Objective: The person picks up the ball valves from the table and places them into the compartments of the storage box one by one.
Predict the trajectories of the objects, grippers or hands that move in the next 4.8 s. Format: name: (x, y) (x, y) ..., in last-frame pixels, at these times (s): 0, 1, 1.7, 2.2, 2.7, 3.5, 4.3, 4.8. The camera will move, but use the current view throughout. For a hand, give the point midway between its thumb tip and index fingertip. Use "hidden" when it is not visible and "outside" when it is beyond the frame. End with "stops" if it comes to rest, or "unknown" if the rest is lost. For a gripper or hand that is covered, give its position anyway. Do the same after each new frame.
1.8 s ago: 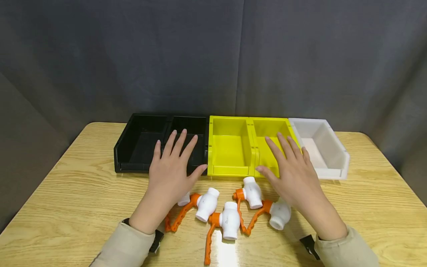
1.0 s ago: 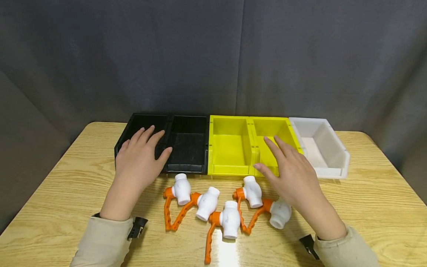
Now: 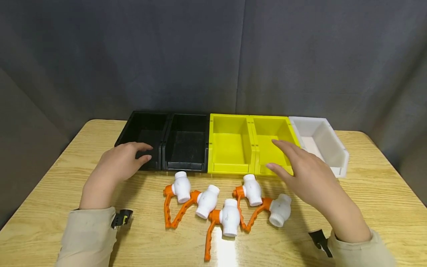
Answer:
white ball valve with orange handle: (278, 210) (278, 210) (278, 210) (273, 209) (272, 208) (280, 202) (305, 192) (321, 179)
right hand: (268, 152) (272, 180) (262, 199) (260, 210) (264, 210) (271, 203) (292, 192) (308, 180)

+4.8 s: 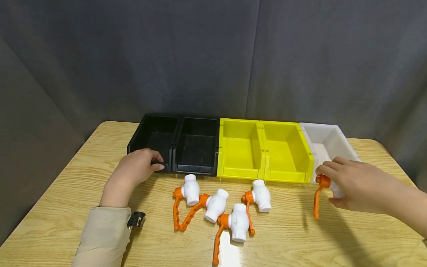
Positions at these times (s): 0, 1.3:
white ball valve with orange handle: (334, 187) (339, 152)
right hand: (319, 188) (326, 158)

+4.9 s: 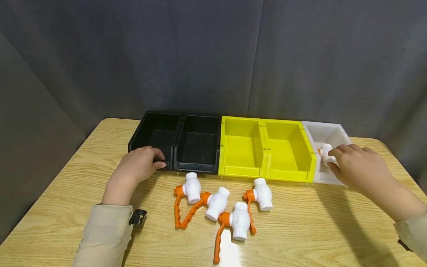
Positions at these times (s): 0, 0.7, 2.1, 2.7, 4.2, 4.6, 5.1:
white ball valve with orange handle: (260, 196) (260, 196) (260, 196) (259, 198) (264, 203) (265, 203) (266, 205)
right hand: (325, 160) (311, 170) (258, 192) (251, 196) (252, 198) (253, 198) (255, 203)

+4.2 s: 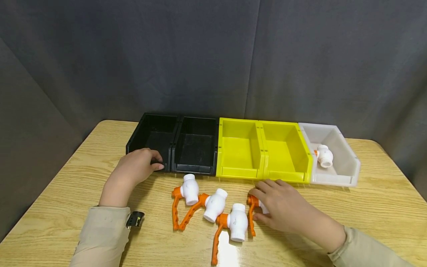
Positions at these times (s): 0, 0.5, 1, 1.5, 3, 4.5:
white ball valve with orange handle: (262, 204) (262, 204) (264, 206) (267, 209) (287, 171) (283, 145)
right hand: (249, 199) (251, 200) (252, 205) (257, 208) (279, 174) (275, 149)

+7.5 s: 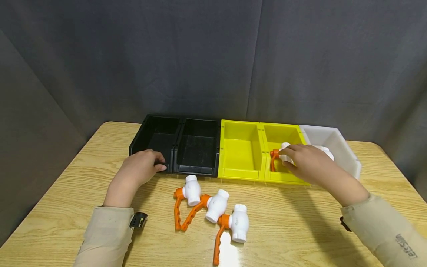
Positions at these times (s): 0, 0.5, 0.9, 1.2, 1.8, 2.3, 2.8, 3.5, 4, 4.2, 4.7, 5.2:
left hand: (168, 164) (169, 163) (169, 164) (169, 163) (168, 164) (168, 164) (168, 164) (169, 155) (174, 144) (181, 148) (201, 161) (228, 194)
right hand: (279, 158) (289, 164) (298, 166) (307, 164) (319, 164) (323, 164) (323, 174) stops

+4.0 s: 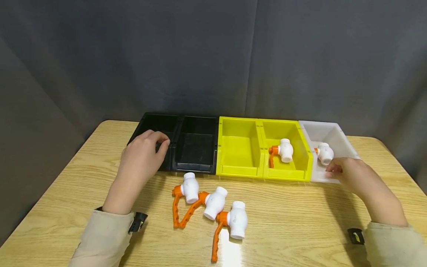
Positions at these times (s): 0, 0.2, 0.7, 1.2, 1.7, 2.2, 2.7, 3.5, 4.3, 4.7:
white ball valve with orange handle: (234, 221) (234, 221) (234, 221) (234, 221) (234, 221) (238, 223) (239, 222) (245, 221) (248, 183) (247, 169)
left hand: (171, 142) (178, 146) (199, 158) (225, 191) (246, 215) (246, 223) (245, 223) (250, 223) (251, 187) (249, 174)

